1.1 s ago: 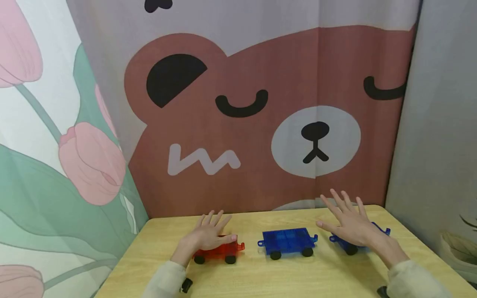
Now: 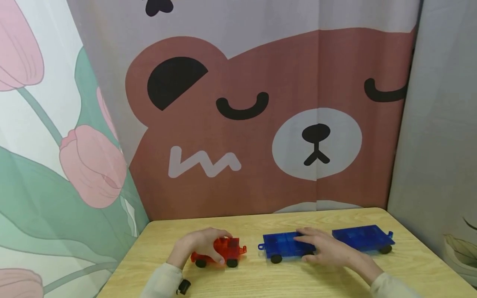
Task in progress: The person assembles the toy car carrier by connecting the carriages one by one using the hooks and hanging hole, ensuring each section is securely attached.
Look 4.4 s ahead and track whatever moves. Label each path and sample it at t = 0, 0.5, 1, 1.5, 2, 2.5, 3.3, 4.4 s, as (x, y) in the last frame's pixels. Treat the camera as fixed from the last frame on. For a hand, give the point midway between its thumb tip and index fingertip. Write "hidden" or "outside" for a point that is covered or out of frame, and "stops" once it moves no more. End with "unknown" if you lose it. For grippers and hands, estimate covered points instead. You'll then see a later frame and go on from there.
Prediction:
left hand: (231, 251) (231, 251) (234, 251) (237, 251) (239, 251) (239, 251) (240, 251) (254, 249)
right hand: (299, 250) (300, 251) (300, 251) (296, 252) (293, 253) (292, 254) (293, 255) (306, 239)

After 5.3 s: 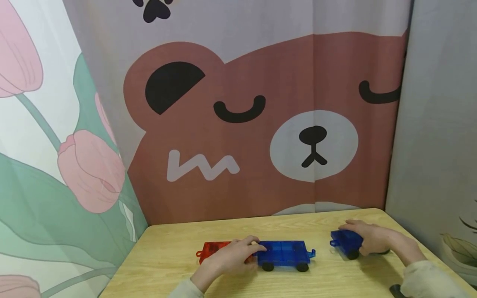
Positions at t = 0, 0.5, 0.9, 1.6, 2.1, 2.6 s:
blue toy carriage: (361, 241) (359, 240) (354, 240) (342, 238) (338, 242) (338, 243)
right hand: (354, 240) (351, 241) (347, 242) (335, 241) (331, 245) (330, 246)

